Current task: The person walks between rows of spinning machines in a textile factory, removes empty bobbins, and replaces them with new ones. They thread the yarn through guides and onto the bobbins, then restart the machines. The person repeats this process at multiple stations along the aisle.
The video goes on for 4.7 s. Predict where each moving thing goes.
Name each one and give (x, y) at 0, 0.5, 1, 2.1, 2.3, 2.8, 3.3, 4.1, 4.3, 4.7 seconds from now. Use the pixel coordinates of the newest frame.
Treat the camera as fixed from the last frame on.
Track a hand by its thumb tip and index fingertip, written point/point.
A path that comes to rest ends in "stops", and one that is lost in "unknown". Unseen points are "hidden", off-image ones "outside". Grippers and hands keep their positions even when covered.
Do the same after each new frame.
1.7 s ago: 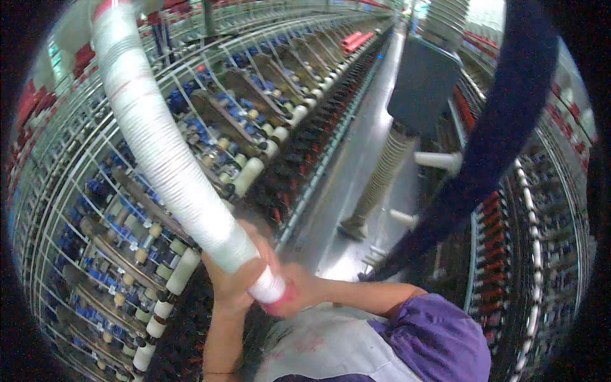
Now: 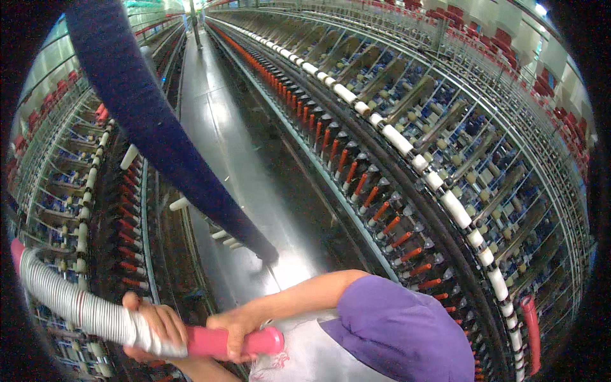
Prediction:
pink plastic bobbin tube: (148, 331) (139, 351) (155, 358) (146, 367) (148, 367) outside hidden hidden hidden hidden
white roving remnant: (100, 317) (104, 360) (106, 349) (112, 356) (120, 360) outside outside hidden hidden hidden
left hand: (124, 343)/(124, 293) (110, 359)/(107, 335) (127, 368)/(112, 320) (115, 359)/(99, 334) (107, 362)/(102, 342) outside/(103, 379) unknown
right hand: (231, 354)/(221, 346) (208, 369)/(197, 351) (215, 357)/(211, 351) (203, 366)/(205, 368) (206, 362)/(204, 355) (219, 376)/(214, 366) outside outside outside unknown

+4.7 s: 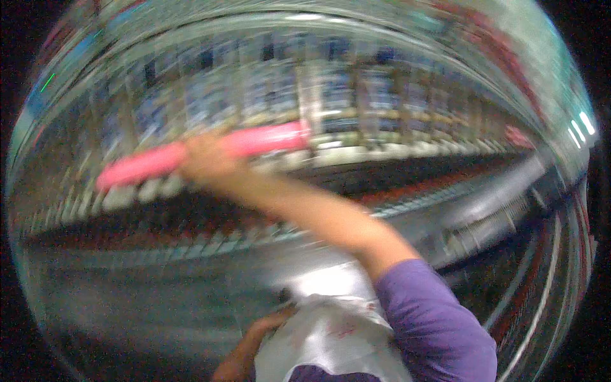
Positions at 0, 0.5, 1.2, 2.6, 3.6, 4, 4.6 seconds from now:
pink plastic bobbin tube: (202, 153) hidden hidden (250, 138) stops
left hand: (297, 308)/(301, 303) (357, 274)/(356, 267) (444, 288)/(442, 281) (490, 13)/outside unknown
right hand: (191, 163)/(195, 152) (549, 300)/(552, 299) unknown

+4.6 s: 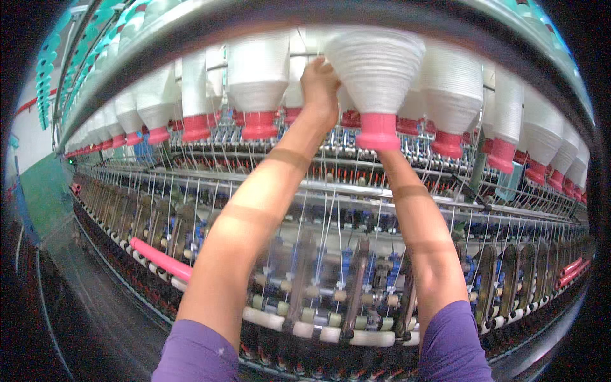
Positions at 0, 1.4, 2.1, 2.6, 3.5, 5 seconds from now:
white roving strand: hidden (317, 280) (322, 235) (348, 252) (343, 249) (311, 254)
left hand: (329, 60)/(339, 57) (316, 268)/(312, 279) (328, 244)/(329, 239) (325, 270)/(321, 273) (343, 252)/(349, 253) (295, 249)/(297, 245)
right hand: (358, 98)/(362, 97) (315, 203)/(313, 188) (339, 246)/(343, 249) (357, 255)/(359, 254) (349, 255)/(345, 263) (348, 264)/(349, 267)

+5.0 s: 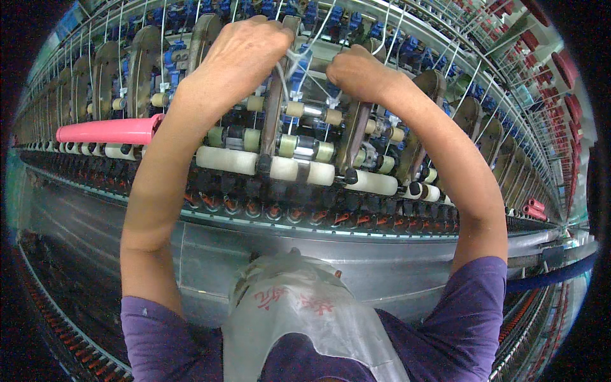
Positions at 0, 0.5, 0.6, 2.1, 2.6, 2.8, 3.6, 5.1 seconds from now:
white roving strand: (294, 59) (289, 57) (278, 53) (256, 76) (258, 76) (257, 77) (272, 80) (281, 73)
left hand: (273, 48)/(276, 43) (285, 43)/(296, 46) (274, 49)/(282, 54) (248, 75)/(254, 80) (250, 78)/(255, 82) (249, 78)/(254, 83) (265, 82)/(273, 85) (284, 45)/(294, 33)
right hand: (343, 79)/(344, 82) (349, 91)/(339, 83) (350, 72)/(338, 55) (344, 73)/(344, 77) (345, 80)/(344, 83) (343, 81)/(343, 86) (327, 61)/(316, 53) (308, 54)/(308, 66)

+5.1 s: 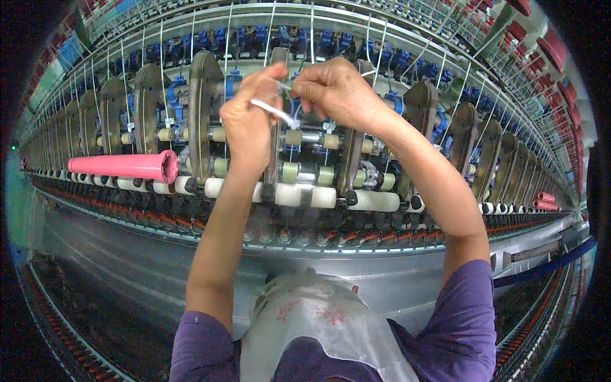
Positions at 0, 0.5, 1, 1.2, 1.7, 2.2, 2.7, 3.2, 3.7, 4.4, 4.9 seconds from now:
white roving strand: (272, 107) (261, 111) (217, 144) (239, 228) (262, 281) hidden hidden hidden hidden hidden hidden
left hand: (271, 80)/(280, 66) (289, 80)/(292, 74) (191, 117)/(220, 145) (215, 198)/(240, 237) (262, 262)/(269, 278) (279, 288)/(281, 291) (281, 285)/(287, 285) (269, 296)/(276, 297) (292, 317)/(301, 313) (382, 335)/(381, 334) (455, 292)/(452, 287)
right hand: (296, 85)/(297, 97) (293, 80)/(295, 101) (313, 99)/(309, 98) (311, 100)/(308, 100) (305, 106)/(307, 108) (304, 118)/(307, 118) (380, 131)/(369, 113) (350, 250)/(351, 242) (358, 298)/(360, 295) (433, 339)/(433, 338) (469, 337)/(470, 335)

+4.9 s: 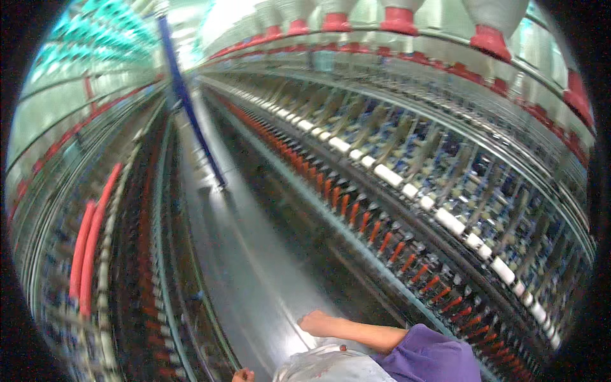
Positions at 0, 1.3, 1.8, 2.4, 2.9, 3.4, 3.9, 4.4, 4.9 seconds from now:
left hand: (253, 373)/(250, 375) (192, 193)/(194, 196) (166, 211)/(167, 215) (169, 172)/(168, 175) (165, 155)/(163, 157) (157, 176)/(154, 181) (158, 139)/(157, 141) (162, 142)/(163, 145) (164, 147)/(165, 149)
right hand: (307, 329)/(303, 328) (202, 188)/(203, 188) (180, 177)/(181, 176) (180, 164)/(179, 166) (187, 155)/(188, 156) (181, 147)/(181, 148) (168, 142)/(168, 144) stops

